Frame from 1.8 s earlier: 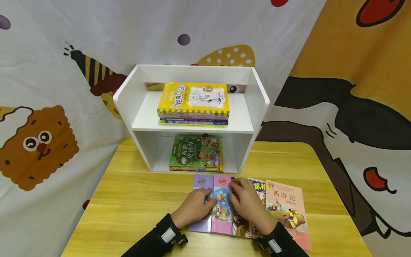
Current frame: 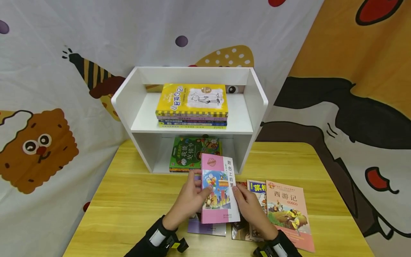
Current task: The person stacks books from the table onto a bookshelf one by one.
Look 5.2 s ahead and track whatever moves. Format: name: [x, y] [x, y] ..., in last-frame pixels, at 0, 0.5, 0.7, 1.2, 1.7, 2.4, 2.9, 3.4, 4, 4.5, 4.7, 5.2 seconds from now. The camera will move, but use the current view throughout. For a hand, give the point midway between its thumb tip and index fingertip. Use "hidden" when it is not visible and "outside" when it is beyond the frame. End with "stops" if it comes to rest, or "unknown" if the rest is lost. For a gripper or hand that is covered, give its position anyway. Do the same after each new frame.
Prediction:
pink and white picture book: [219, 189] [216, 191] [218, 200] [211, 183] [204, 174] [203, 174] [198, 168] [196, 164] [195, 158] [194, 155] stops
left hand: [210, 181] [194, 169] [199, 174] [191, 170] [183, 166] [184, 177] [183, 171] [180, 169] [178, 169] stops
right hand: [235, 186] [236, 181] [232, 183] [243, 172] [237, 177] [228, 179] [219, 171] [216, 170] [217, 166] stops

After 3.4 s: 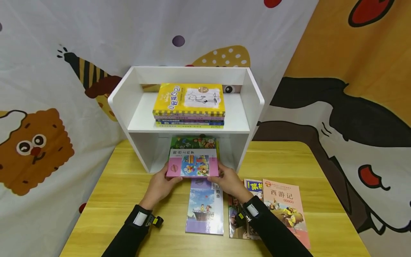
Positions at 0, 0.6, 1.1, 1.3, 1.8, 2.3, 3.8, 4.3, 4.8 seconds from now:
pink and white picture book: [193, 163] [192, 158] [191, 154] stops
peach Journey to the West book: [286, 213] [286, 213] [286, 213] [286, 213] [286, 213] [286, 213] [283, 211] [274, 209] [267, 208]
left hand: [177, 169] [175, 168] [174, 168] [173, 167] [172, 168] [169, 169] [194, 195] stops
right hand: [213, 169] [215, 165] [215, 164] [215, 163] [215, 164] [218, 170] [286, 198] [279, 192] [272, 187]

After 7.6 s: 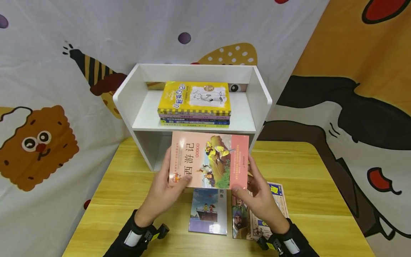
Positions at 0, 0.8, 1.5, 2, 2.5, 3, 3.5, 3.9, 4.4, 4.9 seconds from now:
peach Journey to the West book: [209, 161] [204, 140] [196, 121] [195, 110] [194, 102] [195, 98] [194, 95] stops
left hand: [183, 161] [174, 150] [166, 134] [167, 126] [167, 116] [165, 110] [165, 109] [163, 107] [157, 113] [176, 149]
right hand: [246, 172] [242, 152] [236, 132] [232, 123] [228, 114] [227, 108] [227, 106] [226, 105] [230, 110] [244, 147]

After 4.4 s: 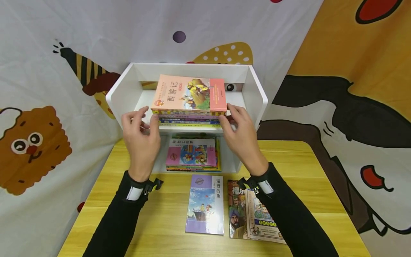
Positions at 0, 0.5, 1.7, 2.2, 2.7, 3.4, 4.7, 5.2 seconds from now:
beige book with blue and yellow title: [263, 211] [263, 211] [265, 210] [260, 210] [252, 210] [237, 199] [208, 172] [202, 169]
left hand: [152, 113] [172, 149] [192, 188] [195, 190] [198, 191] [214, 186] [179, 162] [180, 166]
right hand: [226, 109] [241, 147] [273, 189] [268, 190] [263, 185] [236, 174] [242, 165] [226, 178]

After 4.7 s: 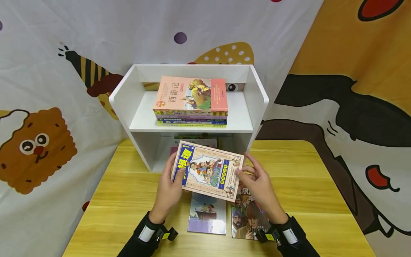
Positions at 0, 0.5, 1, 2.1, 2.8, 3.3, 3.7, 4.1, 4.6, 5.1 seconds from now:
beige book with blue and yellow title: [208, 171] [203, 168] [200, 168] [194, 164] [194, 156] [194, 154] [193, 152] stops
left hand: [181, 162] [182, 166] [182, 171] [179, 170] [175, 166] [176, 165] [176, 165] [174, 163] [175, 164] [171, 167]
right hand: [243, 164] [228, 178] [224, 175] [216, 171] [217, 164] [217, 164] [217, 163] [217, 163] [217, 162] [221, 165]

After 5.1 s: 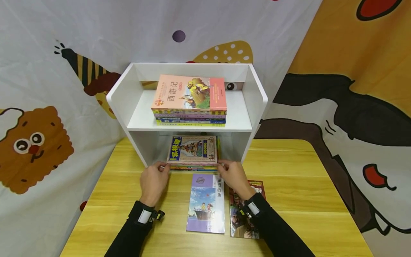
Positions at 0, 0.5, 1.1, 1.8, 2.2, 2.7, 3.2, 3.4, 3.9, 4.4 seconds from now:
dark red Sherlock Holmes book: [242, 221] [242, 221] [242, 221] [242, 221] [255, 212] [254, 211] [254, 211] [253, 212] [256, 212] hidden
left hand: [170, 167] [176, 170] [183, 176] [197, 184] [197, 186] [199, 187] [199, 188] [199, 188] [202, 188] [218, 187]
right hand: [219, 164] [236, 166] [255, 176] [259, 192] [257, 190] [260, 187] [259, 185] [258, 184] [256, 181] [257, 173]

